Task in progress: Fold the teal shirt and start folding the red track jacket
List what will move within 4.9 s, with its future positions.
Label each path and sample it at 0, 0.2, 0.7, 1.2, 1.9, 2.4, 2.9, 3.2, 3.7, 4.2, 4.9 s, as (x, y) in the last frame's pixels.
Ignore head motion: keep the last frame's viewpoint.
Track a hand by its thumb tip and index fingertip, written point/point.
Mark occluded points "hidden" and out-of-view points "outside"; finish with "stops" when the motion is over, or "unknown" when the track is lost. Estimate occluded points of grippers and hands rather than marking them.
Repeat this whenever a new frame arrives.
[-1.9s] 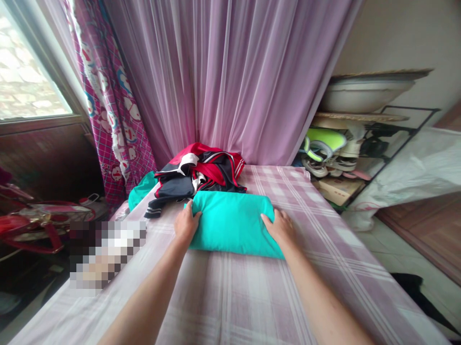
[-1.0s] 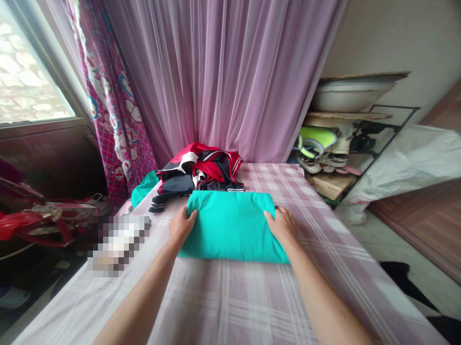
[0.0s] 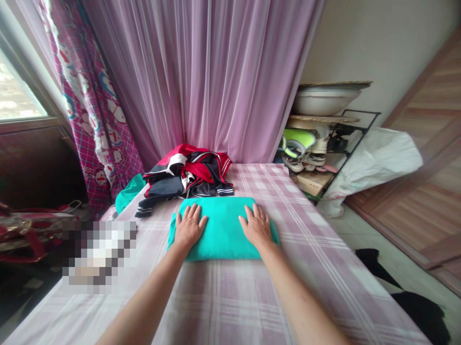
teal shirt: (223, 228) (224, 227) (222, 227) (227, 235) (227, 240) (226, 239) (227, 236) (228, 236) (230, 229) (265, 164) (267, 182)
left hand: (205, 217)/(201, 207) (197, 221)/(194, 210) (185, 224)/(179, 211) (188, 230)/(185, 214) (215, 216)/(211, 206) (214, 215)/(211, 206) (192, 235)/(190, 222) (192, 238)/(196, 225) (196, 219)/(210, 210) (238, 159)/(245, 154) (229, 210)/(234, 208)
right hand: (243, 216)/(247, 206) (256, 219)/(259, 209) (257, 227)/(266, 214) (266, 234)/(269, 217) (236, 216)/(241, 207) (238, 216)/(242, 207) (261, 237)/(264, 226) (264, 240)/(266, 227) (266, 223)/(255, 212) (297, 158)/(293, 151) (261, 206)/(262, 199)

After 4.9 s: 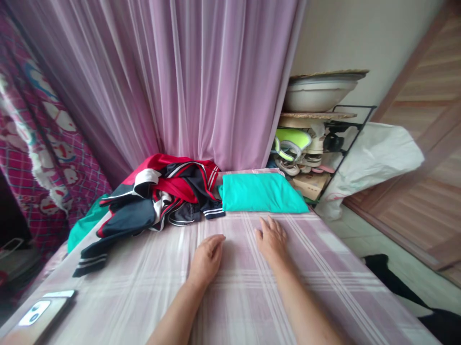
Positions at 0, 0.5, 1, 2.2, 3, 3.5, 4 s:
red track jacket with blue badge: (155, 199) (155, 199) (155, 199) (157, 200) (191, 221) (190, 230) (225, 240)
left hand: (219, 243)/(225, 239) (184, 241)/(185, 237) (171, 251)/(174, 246) (144, 195)/(144, 187) (189, 288)/(200, 271) (148, 288)/(155, 261) (181, 272)/(185, 269)
right hand: (259, 230)/(259, 219) (229, 250)/(226, 240) (237, 243)/(235, 240) (249, 248)/(244, 246) (255, 271)/(255, 251) (260, 290)/(252, 297) (317, 265)/(311, 240)

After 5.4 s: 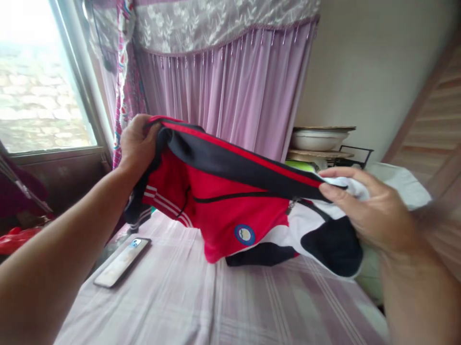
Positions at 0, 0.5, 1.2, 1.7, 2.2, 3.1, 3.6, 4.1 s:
red track jacket with blue badge: (230, 201) (227, 237) (228, 240) (236, 248) (229, 258) (230, 259) (228, 250) (229, 255)
left hand: (160, 124)/(157, 125) (209, 174)/(211, 167) (177, 241)/(171, 232) (174, 249)/(171, 234) (179, 241)/(180, 233) (198, 231)/(197, 225) (184, 184)/(177, 181) (178, 239)/(177, 235)
right hand: (315, 185)/(318, 179) (287, 200)/(295, 197) (288, 261)/(285, 260) (324, 271)/(332, 274) (282, 236)/(282, 235) (274, 254)/(274, 254) (276, 253)/(274, 252) (313, 268)/(327, 267)

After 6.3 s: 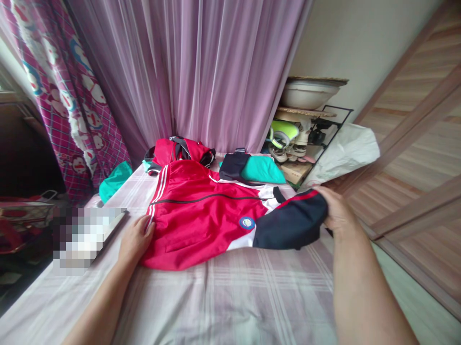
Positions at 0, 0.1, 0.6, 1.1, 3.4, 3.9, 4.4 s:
left hand: (153, 222)/(153, 218) (153, 222)/(153, 219) (150, 224)/(150, 220) (152, 212)/(151, 210) (166, 203)/(157, 206) (151, 193)/(146, 202) (163, 176)/(161, 179)
right hand: (310, 186)/(304, 195) (273, 212)/(280, 218) (235, 178)/(239, 175) unknown

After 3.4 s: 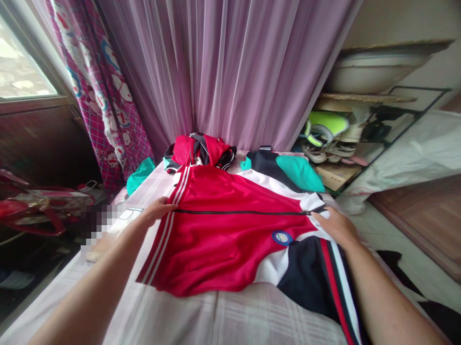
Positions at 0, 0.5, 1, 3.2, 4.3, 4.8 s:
red track jacket with blue badge: (238, 226) (230, 229) (226, 227) (227, 212) stops
left hand: (180, 205)/(172, 207) (166, 193)/(162, 201) (178, 176)/(177, 178) (160, 216)/(156, 208) (199, 234)/(198, 217) (199, 235)/(200, 220)
right hand: (311, 211)/(317, 211) (301, 211)/(306, 205) (251, 172)/(259, 166) (305, 224)/(303, 221) (280, 216)/(282, 206) (285, 211)/(290, 203)

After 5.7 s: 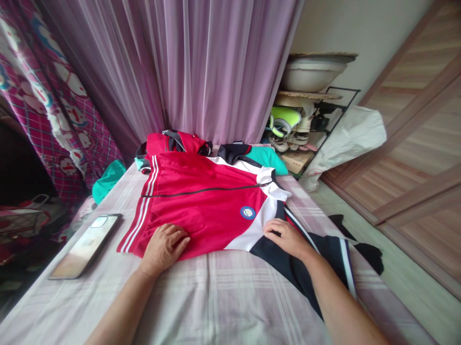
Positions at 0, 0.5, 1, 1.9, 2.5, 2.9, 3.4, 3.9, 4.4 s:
left hand: (189, 237)/(188, 237) (188, 242)/(187, 241) (160, 259)/(162, 246) (181, 216)/(182, 207) (192, 230)/(193, 229) (196, 233)/(194, 232) (194, 228)/(193, 230) (194, 226)/(194, 227) (197, 229)/(200, 227)
right hand: (264, 231)/(264, 236) (253, 216)/(249, 217) (227, 245)/(225, 246) (207, 211)/(205, 200) (212, 214)/(210, 216) (207, 225)/(207, 227) stops

